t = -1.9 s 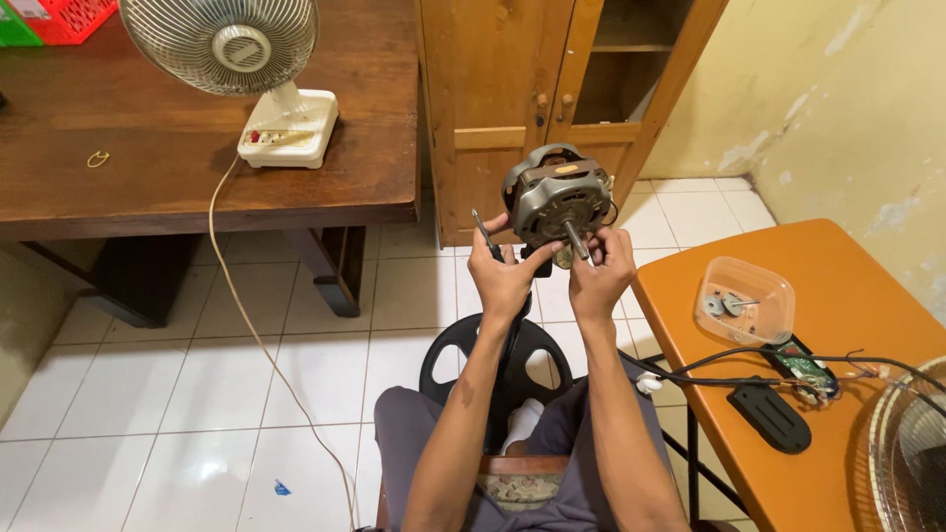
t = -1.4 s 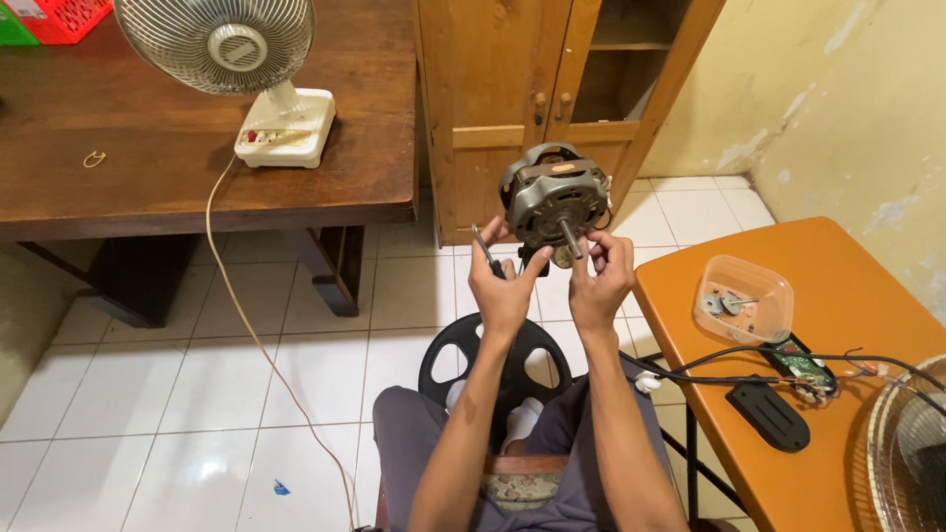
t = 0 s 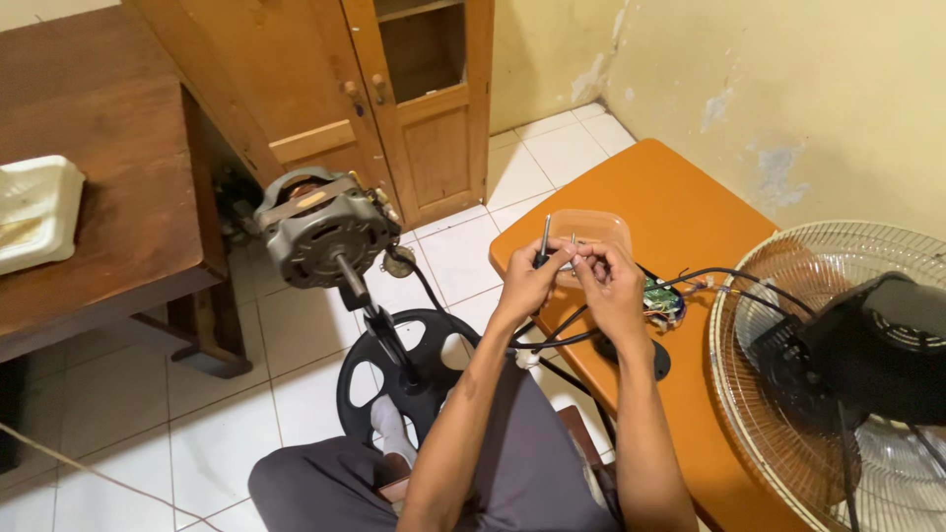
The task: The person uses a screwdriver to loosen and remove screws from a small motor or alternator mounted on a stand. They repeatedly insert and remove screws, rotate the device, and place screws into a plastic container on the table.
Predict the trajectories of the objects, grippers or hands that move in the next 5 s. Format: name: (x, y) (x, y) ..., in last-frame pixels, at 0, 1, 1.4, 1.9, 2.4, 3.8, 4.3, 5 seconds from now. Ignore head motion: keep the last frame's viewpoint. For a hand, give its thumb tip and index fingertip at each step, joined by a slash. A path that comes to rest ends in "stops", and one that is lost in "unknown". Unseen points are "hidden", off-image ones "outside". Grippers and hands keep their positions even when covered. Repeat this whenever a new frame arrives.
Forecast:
black-handled screwdriver: (542, 248) (591, 236) (596, 235) (591, 228) (592, 221) stops
long thin metal screw: (575, 248) (616, 233) (618, 230) (617, 230) (621, 224) (614, 220) stops
left hand: (567, 249)/(571, 254) (605, 250)/(597, 244) (608, 245)/(604, 240) (608, 232)/(604, 224) (614, 225)/(608, 218) (607, 220)/(600, 215) stops
right hand: (577, 260)/(584, 253) (636, 232)/(634, 227) (637, 231)/(629, 225) (636, 220)/(632, 217) (630, 216)/(621, 216) (622, 227)/(620, 217) stops

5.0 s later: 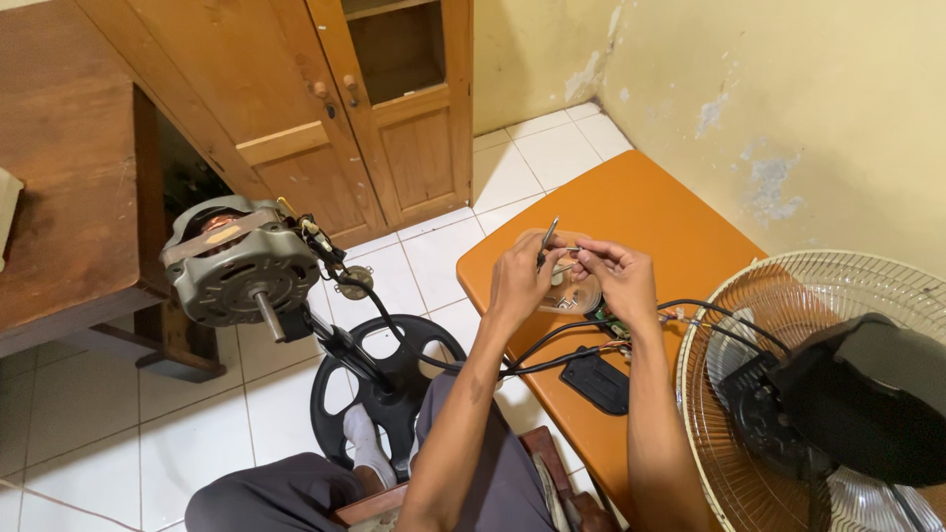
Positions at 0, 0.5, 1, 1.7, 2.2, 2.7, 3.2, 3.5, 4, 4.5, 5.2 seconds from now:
black-handled screwdriver: (544, 247) (540, 248) (540, 246) (537, 248) (533, 254) (532, 255) (535, 254) (530, 264) (486, 306) (407, 303) (349, 291)
long thin metal screw: (572, 250) (571, 248) (570, 246) (567, 251) (560, 261) (556, 261) hidden hidden hidden hidden hidden
left hand: (560, 251)/(556, 243) (559, 249)/(556, 241) (558, 247)/(553, 239) (554, 252)/(551, 245) (549, 264)/(545, 252) (549, 266)/(546, 252) (542, 249)/(546, 262) (535, 257)/(546, 246) (480, 315)/(483, 283) (166, 334)/(117, 305) (236, 303)/(157, 261)
right hand: (582, 255)/(578, 241) (604, 237)/(577, 247) (614, 233)/(576, 257) (580, 248)/(569, 261) (574, 272)/(570, 260) (569, 271)/(564, 264) (559, 274)/(560, 270) (537, 303)/(540, 288) (497, 320)/(495, 307) (403, 327)/(411, 315) (311, 294)/(326, 290)

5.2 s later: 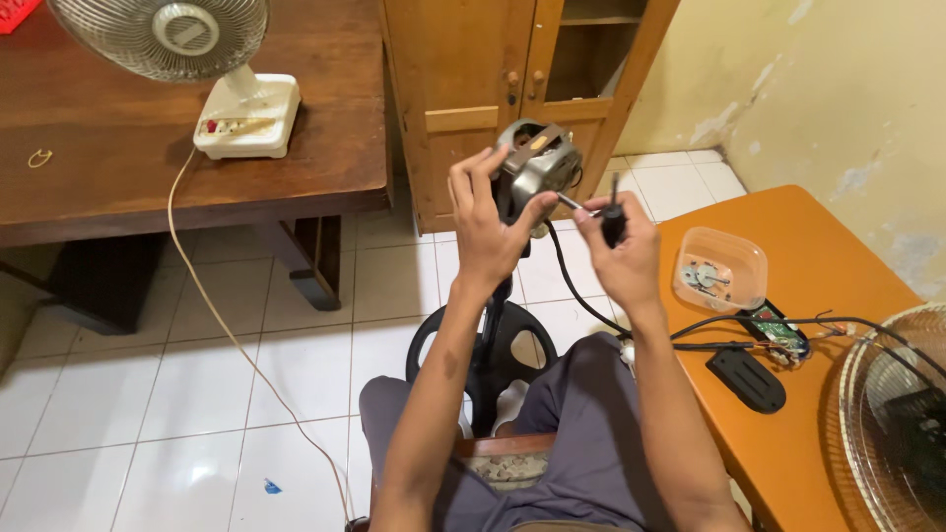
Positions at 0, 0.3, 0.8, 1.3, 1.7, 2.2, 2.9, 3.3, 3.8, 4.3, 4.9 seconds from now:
black-handled screwdriver: (613, 216) (630, 219) (580, 258) (585, 245) (589, 248) (590, 241) (593, 236) stops
left hand: (550, 196)/(500, 150) (496, 212)/(484, 184) (503, 230)/(503, 221) (507, 229)/(505, 221) (510, 231)/(512, 223) (510, 227)/(516, 223) stops
right hand: (579, 212)/(590, 212) (603, 213)/(612, 205) (575, 270)/(575, 249) (583, 260)/(584, 239) (585, 261)/(583, 241) (586, 256)/(584, 236) (594, 248)/(593, 233) (596, 247)/(597, 231) (591, 243)/(594, 228) (588, 244)/(596, 233) (587, 246)/(592, 223)

